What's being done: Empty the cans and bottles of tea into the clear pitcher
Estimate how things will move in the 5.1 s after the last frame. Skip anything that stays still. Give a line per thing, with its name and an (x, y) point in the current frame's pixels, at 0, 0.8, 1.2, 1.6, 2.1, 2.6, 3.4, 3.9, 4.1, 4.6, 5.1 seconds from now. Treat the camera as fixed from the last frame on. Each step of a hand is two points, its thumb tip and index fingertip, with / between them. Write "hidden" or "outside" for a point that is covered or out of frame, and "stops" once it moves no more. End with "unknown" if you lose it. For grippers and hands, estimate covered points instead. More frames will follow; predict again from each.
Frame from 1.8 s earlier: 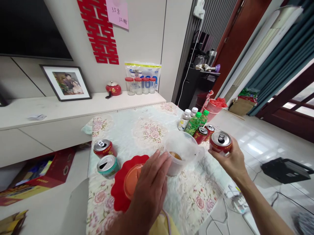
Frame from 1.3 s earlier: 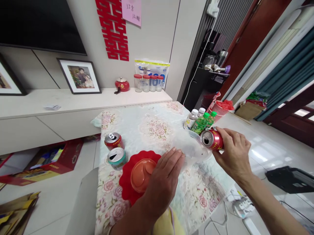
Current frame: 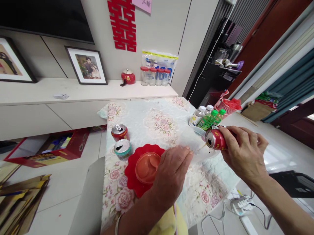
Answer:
red tea can with silver top: (216, 139) (216, 139) (217, 139) (217, 140) (217, 140) (218, 139) (219, 139) (221, 137) (220, 136) (214, 136) (212, 134)
right hand: (222, 138)/(221, 128) (223, 138)/(220, 128) (223, 138)/(219, 128) (222, 138)/(218, 129) (222, 137)/(217, 129) (222, 137)/(215, 130) (223, 137)/(212, 130) (217, 138)/(206, 132) (216, 136)/(203, 133) (211, 137)/(199, 135) (208, 135)/(197, 133)

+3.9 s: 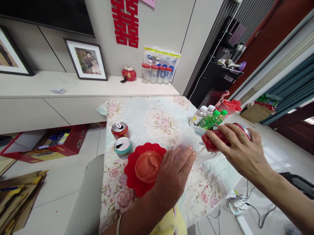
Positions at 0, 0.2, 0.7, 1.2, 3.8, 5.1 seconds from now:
red tea can with silver top: (224, 138) (222, 137) (216, 137) (214, 134) (138, 137) (137, 135)
left hand: (183, 161)/(195, 153) (184, 162)/(196, 154) (183, 162)/(195, 153) (182, 162)/(195, 153) (139, 140)/(139, 131) unknown
right hand: (221, 139)/(210, 133) (219, 137)/(206, 133) (214, 138)/(202, 135) (212, 135)/(200, 133) (220, 169)/(219, 165) (223, 132)/(223, 131)

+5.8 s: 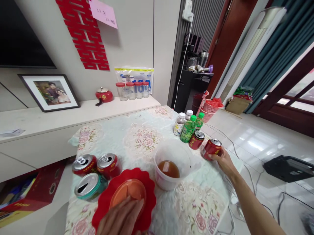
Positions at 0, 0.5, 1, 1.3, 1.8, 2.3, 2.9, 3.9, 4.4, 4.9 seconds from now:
red tea can with silver top: (211, 149) (210, 227) outside (231, 185) (209, 154) (197, 152) (195, 150) stops
right hand: (212, 147)/(210, 144) outside/(201, 187) outside/(208, 192) (217, 192)/(223, 163) (211, 163)/(203, 138) (207, 158)/(192, 141) (206, 153)/(189, 138) (208, 151)/(188, 136) unknown

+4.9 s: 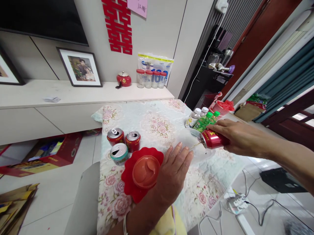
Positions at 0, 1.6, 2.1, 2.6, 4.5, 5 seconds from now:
red tea can with silver top: (215, 137) hidden hidden (203, 141) (134, 126) (133, 127)
left hand: (180, 163)/(191, 153) (181, 163)/(192, 153) (181, 163)/(192, 153) (177, 165)/(192, 154) (136, 130)/(135, 123) (139, 125)/(134, 119)

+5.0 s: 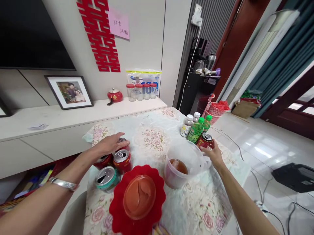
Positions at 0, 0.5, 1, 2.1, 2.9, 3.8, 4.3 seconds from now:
red can with dark rim band: (205, 142) (208, 145) (222, 149) (202, 145) stops
left hand: (129, 142)/(125, 136) (144, 151)/(147, 139) (170, 184)/(180, 172) (168, 182)/(180, 171) stops
right hand: (207, 141)/(208, 139) (204, 143)/(205, 142) (212, 153)/(217, 142) (211, 146)/(202, 132) (211, 143)/(201, 132) (207, 140)/(197, 133) (209, 141)/(195, 135)

